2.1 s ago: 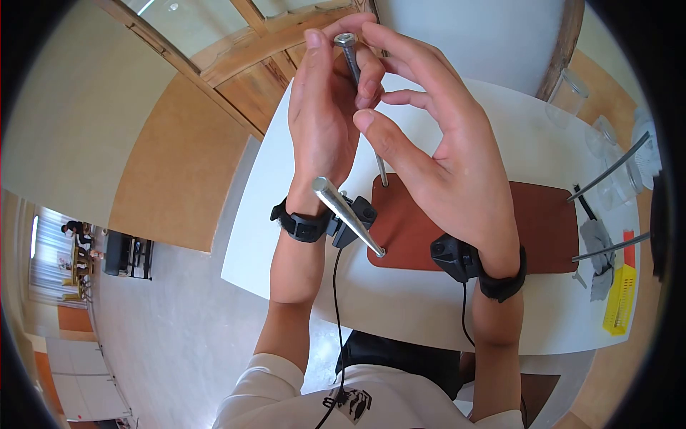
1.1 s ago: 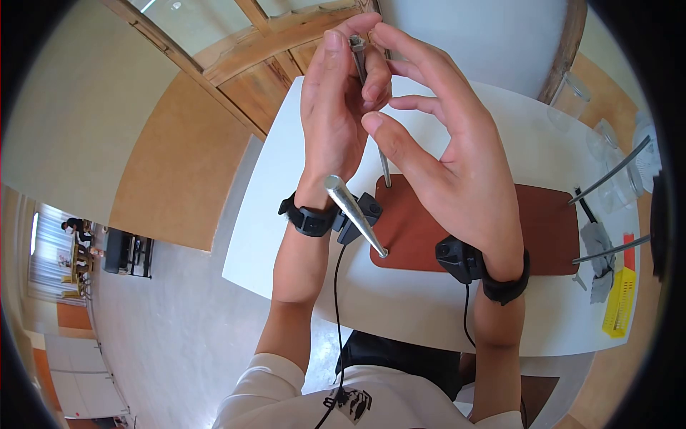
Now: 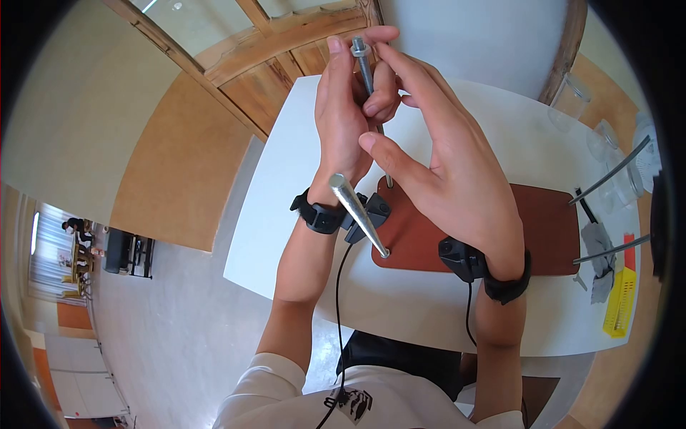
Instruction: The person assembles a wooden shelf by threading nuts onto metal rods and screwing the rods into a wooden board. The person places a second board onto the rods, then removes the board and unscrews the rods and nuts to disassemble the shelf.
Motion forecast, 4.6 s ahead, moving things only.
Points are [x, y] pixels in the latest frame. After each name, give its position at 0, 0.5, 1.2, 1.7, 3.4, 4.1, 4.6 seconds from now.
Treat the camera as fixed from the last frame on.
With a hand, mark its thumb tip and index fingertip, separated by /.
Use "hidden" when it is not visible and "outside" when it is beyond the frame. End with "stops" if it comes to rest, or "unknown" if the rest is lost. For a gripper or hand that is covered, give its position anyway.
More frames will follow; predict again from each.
silver flange nut: [359, 50] [360, 51] [359, 54] hidden hidden hidden [395, 91]
left hand: [325, 36]/[397, 37] [328, 36]/[396, 35] [321, 35]/[396, 38] [307, 47]/[315, 32] [607, 111]/[581, 80] [540, 83]/[516, 63] [297, 49]/[310, 32]
right hand: [370, 142]/[376, 49] [369, 144]/[370, 48] [369, 146]/[371, 51] [422, 121]/[418, 84] [452, 73]/[456, 59] [508, 98]/[498, 74] [488, 73]/[444, 33]

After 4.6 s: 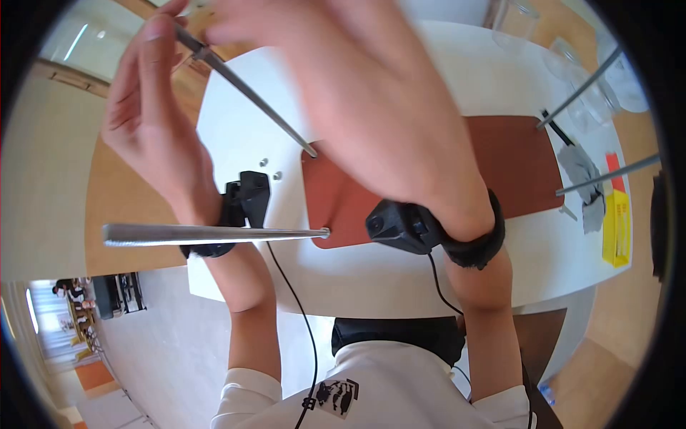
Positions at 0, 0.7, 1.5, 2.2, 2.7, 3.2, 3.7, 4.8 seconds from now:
silver flange nut: [200, 53] [179, 58] [178, 57] [176, 56] [178, 52] [172, 51] [175, 52] [211, 66]
left hand: [133, 58]/[147, 33] [171, 24]/[187, 11] [164, 31]/[172, 21] [160, 26]/[176, 7] [165, 26]/[176, 7] [166, 21]/[180, 6] [171, 20]/[181, 6] [164, 21]/[178, 3]
right hand: outside outside outside outside outside/[202, 42] outside/[225, 15] outside/[229, 4] outside

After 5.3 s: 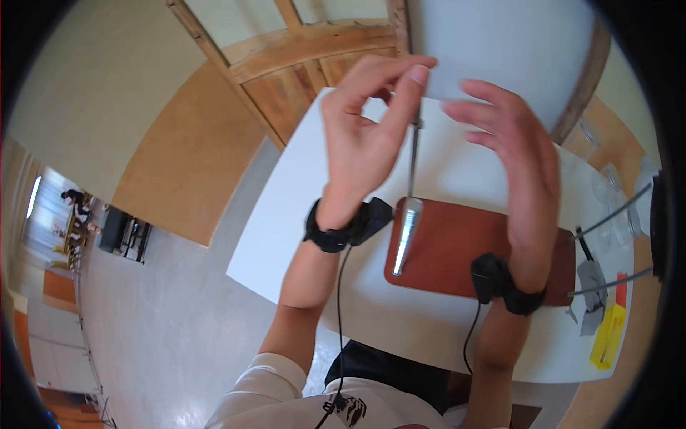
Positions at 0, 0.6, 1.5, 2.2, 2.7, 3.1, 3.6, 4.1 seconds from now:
silver flange nut: [417, 123] [422, 128] [421, 130] [419, 132] [417, 134] [417, 134] [432, 139] [427, 140]
right hand: [513, 100]/[469, 85] [494, 102]/[457, 101] [484, 105]/[453, 120] [490, 100]/[445, 109] [511, 97]/[459, 108] [502, 103]/[459, 114] [477, 113]/[442, 132] [489, 109]/[446, 120]

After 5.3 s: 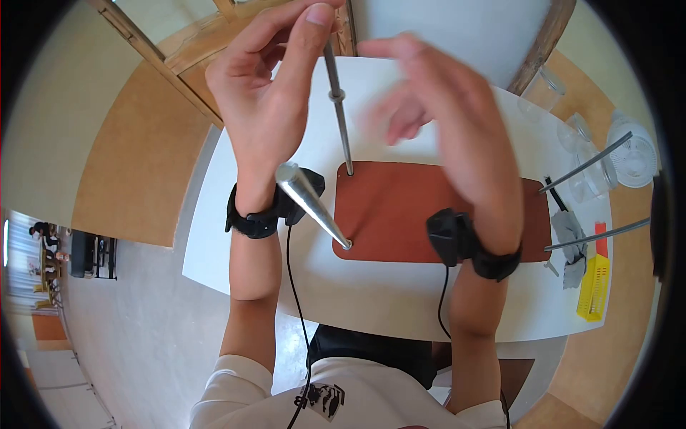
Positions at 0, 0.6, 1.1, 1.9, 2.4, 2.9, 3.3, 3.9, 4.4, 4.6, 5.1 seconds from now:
silver flange nut: [337, 95] [335, 101] [328, 100] [344, 100] [363, 107] [386, 115] [365, 127] [347, 111] stops
left hand: [313, 19]/[320, 7] [317, 16]/[321, 5] [323, 14]/[331, 4] [315, 15]/[320, 1] [279, 28]/[280, 8] [312, 11]/outside [322, 14]/[329, 2] [319, 14]/[326, 1] [313, 15]/[321, 5] stops
right hand: [412, 36]/[358, 69] [474, 24]/[398, 57] [464, 25]/[398, 48] [370, 83]/[356, 75] [397, 65]/[392, 84] [414, 59]/[380, 77] [395, 58]/[381, 112] [396, 56]/[362, 60] [369, 70]/[345, 83] [403, 55]/[370, 76] [400, 51]/[366, 60]

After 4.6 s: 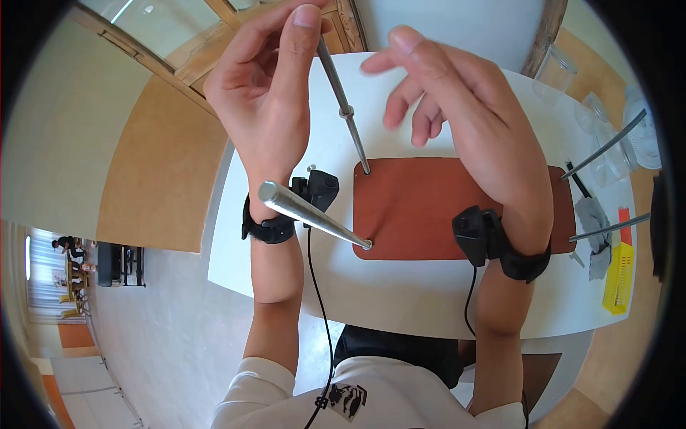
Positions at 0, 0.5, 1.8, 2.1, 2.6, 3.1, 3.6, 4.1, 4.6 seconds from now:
silver flange nut: [346, 112] [343, 112] [340, 114] [345, 116] [373, 121] [366, 124] [362, 126] [355, 123] [386, 138]
left hand: [296, 17]/[305, 5] [300, 19]/[305, 7] [312, 11]/outside [313, 11]/outside [285, 15]/outside [306, 7]/[311, 0] unknown
right hand: [397, 44]/[370, 71] [393, 41]/[364, 54] [367, 59]/[350, 72] [391, 40]/[373, 46] [366, 79]/[361, 82] [389, 135]/[397, 144] [364, 139]/[370, 147] [371, 100]/[382, 106] [401, 108]/[403, 88]

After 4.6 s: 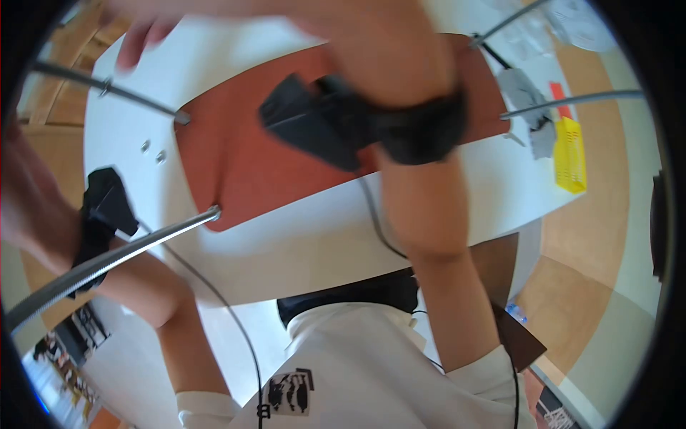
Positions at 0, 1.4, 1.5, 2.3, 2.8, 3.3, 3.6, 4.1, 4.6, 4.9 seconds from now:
silver flange nut: [105, 87] [90, 83] [89, 83] [100, 103] [117, 93] [94, 111] [89, 111] [94, 102] [95, 108] [76, 128]
right hand: [84, 39]/[118, 4] [73, 76]/[109, 92] unknown

